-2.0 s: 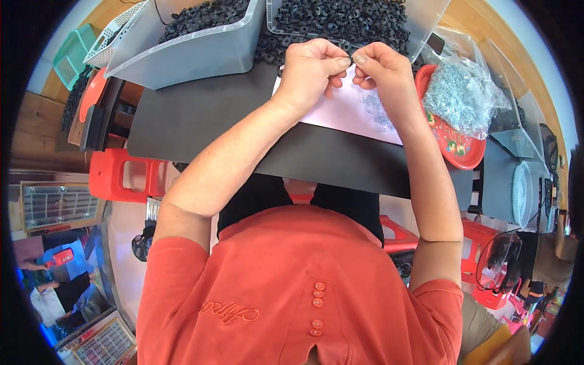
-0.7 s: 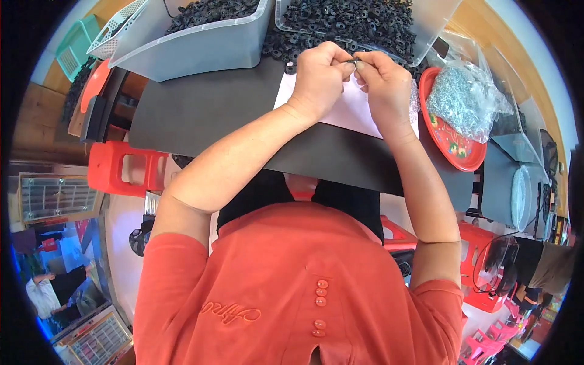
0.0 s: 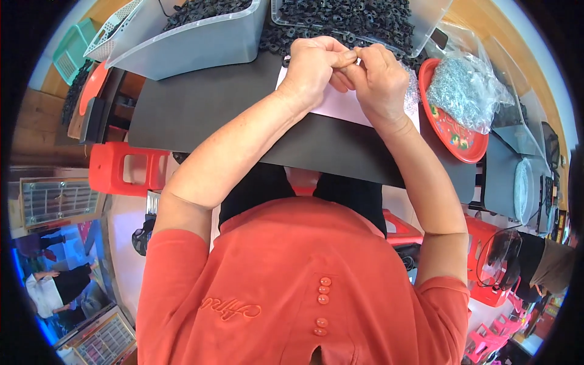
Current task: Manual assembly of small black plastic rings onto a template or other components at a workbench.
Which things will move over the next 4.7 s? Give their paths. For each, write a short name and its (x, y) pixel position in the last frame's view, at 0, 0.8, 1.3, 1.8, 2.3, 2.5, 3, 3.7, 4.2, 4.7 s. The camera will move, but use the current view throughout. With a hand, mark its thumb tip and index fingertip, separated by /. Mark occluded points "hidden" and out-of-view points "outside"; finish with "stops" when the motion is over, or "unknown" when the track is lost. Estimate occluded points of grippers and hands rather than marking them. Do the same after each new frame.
black plastic ring: (286, 61) (286, 61) (286, 61) hidden hidden hidden (344, 66) (347, 52) (347, 53) (342, 52)
tiny metal spring: hidden hidden hidden (345, 56) (349, 54) (347, 55) (346, 58) (356, 49) (358, 51) (350, 55)
left hand: (353, 52)/(355, 60) (367, 85)/(367, 73) (363, 80)/(364, 72) (333, 53)/(326, 50) (292, 65)/(286, 59) (297, 66)/(291, 59) (343, 67)/(343, 68) (345, 58)/(344, 54) (341, 53)/(347, 54) (342, 56)/(342, 55)
right hand: (347, 62)/(358, 53) (419, 35)/(420, 29) (380, 53)/(376, 49) (355, 57)/(349, 54) (356, 54)/(353, 56) (355, 57)/(351, 58) (355, 60)/(351, 63) (364, 54)/(362, 50) (368, 54)/(366, 51) (358, 57)/(356, 55)

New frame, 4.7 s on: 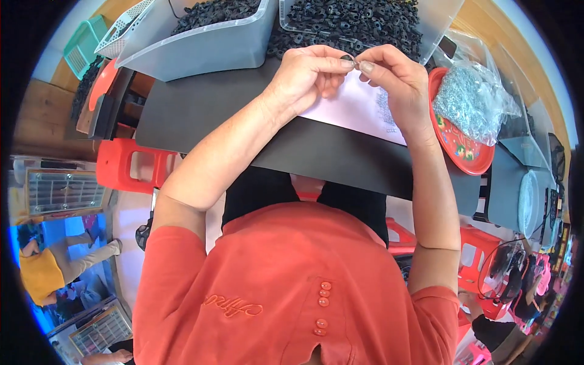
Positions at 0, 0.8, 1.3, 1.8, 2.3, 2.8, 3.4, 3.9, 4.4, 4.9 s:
black plastic ring: (348, 59) (338, 57) (331, 41) (327, 40) (323, 36) (324, 39) (351, 57) (354, 64) (353, 68) (353, 71)
small black plastic clip piece: hidden hidden (335, 75) (331, 76) (320, 75) (307, 74) (360, 59) (361, 64) (357, 68) (357, 70)
left hand: (348, 63)/(348, 63) (341, 62)/(339, 62) (325, 41)/(328, 42) (322, 41)/(325, 42) (318, 37)/(321, 38) (318, 39)/(323, 39) (346, 58)/(349, 57) (351, 64)/(352, 63) (352, 70)/(351, 71) (351, 72)/(350, 73)
right hand: (364, 65)/(362, 63) (352, 75)/(347, 61) (343, 78)/(348, 75) (334, 83)/(335, 73) (343, 79)/(342, 76) (310, 80)/(310, 74) (366, 62)/(367, 60) (369, 63)/(363, 59) (362, 66)/(358, 67) (366, 71)/(361, 74)

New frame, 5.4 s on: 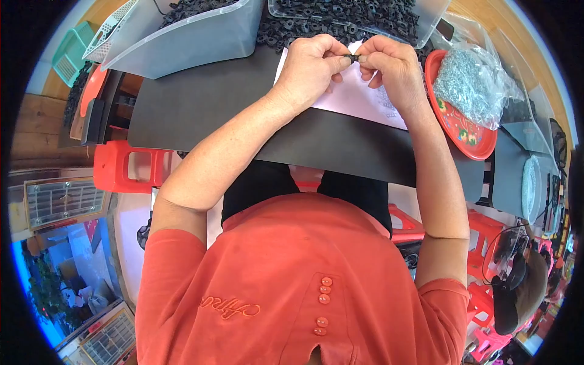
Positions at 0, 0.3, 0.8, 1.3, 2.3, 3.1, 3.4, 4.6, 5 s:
left hand: (348, 61)/(348, 59) (346, 62)/(346, 61) (341, 62)/(341, 64) (340, 57)/(340, 59) (342, 52)/(343, 53) (343, 23)/(345, 31) outside (322, 50)/(316, 45) (317, 63)/(315, 53)
right hand: (367, 59)/(361, 62) (361, 57)/(360, 61) (356, 58)/(356, 60) (353, 55)/(353, 55) (351, 55)/(354, 50) (341, 48)/(361, 20) (425, 19)/(427, 12) (363, 41)/(359, 38) (362, 51)/(358, 50)

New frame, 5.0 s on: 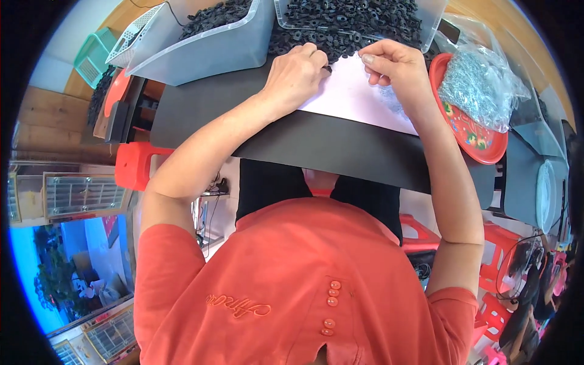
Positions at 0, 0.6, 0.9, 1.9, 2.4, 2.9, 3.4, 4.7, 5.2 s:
black plastic ring: (327, 69) (348, 59) (344, 59) (308, 25) (303, 39) (292, 35) hidden (288, 18) (304, 27)
left hand: (324, 72)/(323, 62) (349, 62)/(347, 58) (349, 65)/(346, 59) (314, 33)/(312, 30) (303, 40)/(304, 35) (293, 38)/(295, 34) (262, 22)/(277, 22) (292, 23)/(309, 23) (307, 28)/(320, 31)
right hand: (365, 59)/(362, 57) (361, 61)/(358, 62) (366, 58)/(363, 61) (343, 59)/(344, 60) (314, 64)/(316, 64) (308, 67)/(309, 67) (267, 58)/(265, 53) (297, 61)/(296, 62) (303, 74)/(307, 68)

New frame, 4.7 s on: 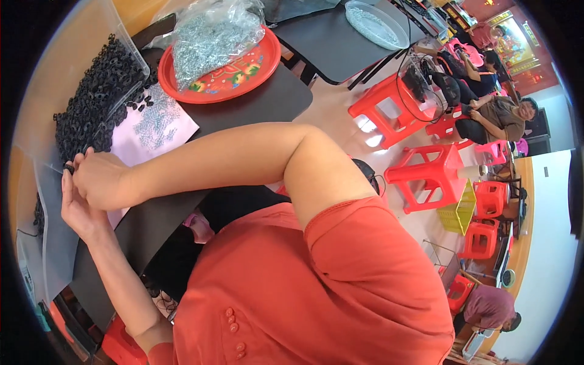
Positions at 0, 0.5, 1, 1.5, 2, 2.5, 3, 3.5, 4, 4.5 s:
black plastic ring: (68, 169) (79, 164) (81, 159) (93, 151) (107, 142) (111, 143) (116, 141) stops
small black plastic clip piece: hidden hidden hidden hidden (107, 136) (112, 139) (116, 137) stops
left hand: (71, 172)/(78, 158) (77, 166)/(85, 157) (77, 167)/(86, 154) (90, 157)/(90, 147) (107, 144)/(109, 142) (110, 143)/(114, 143) (117, 144)/(118, 144) (122, 145)/(121, 145) (123, 147)/(120, 148) (118, 144)/(118, 146)
right hand: (93, 192)/(94, 192) (103, 196)/(102, 188) (98, 202)/(95, 189) (97, 181)/(94, 175) (108, 128)/(104, 130) (110, 133)/(108, 134) (118, 134)/(116, 137) (124, 137)/(121, 139) stops

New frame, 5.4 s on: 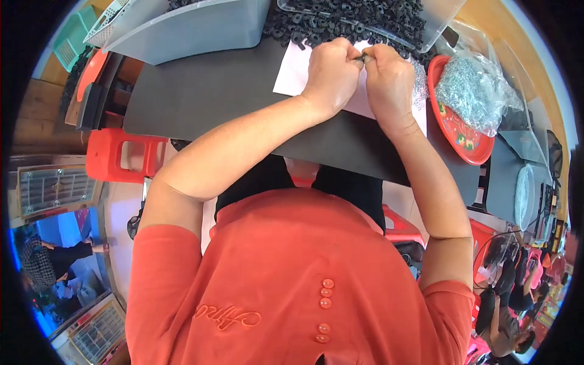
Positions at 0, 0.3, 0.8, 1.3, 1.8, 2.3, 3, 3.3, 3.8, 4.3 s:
black plastic ring: (360, 57) (361, 55) (364, 53) (362, 53) (369, 44) hidden hidden hidden hidden hidden
small black plastic clip piece: (364, 57) (365, 54) (368, 52) (366, 52) (373, 41) hidden hidden hidden hidden hidden
left hand: (358, 62)/(356, 61) (356, 60)/(355, 58) (361, 56)/(361, 56) (362, 55)/(361, 54) (365, 44)/(365, 50) (360, 11)/(354, 11) (379, 90)/(376, 76) (365, 71)/(365, 65) (375, 40)/(370, 40) (358, 34)/(352, 26)
right hand: (369, 57)/(368, 55) (365, 55)/(370, 54) (375, 54)/(369, 54) (371, 56)/(369, 50) (365, 55)/(378, 44) (373, 48)/(394, 26) (432, 37)/(432, 31) (410, 46)/(409, 41) (384, 50)/(378, 48) (408, 43)/(404, 44)

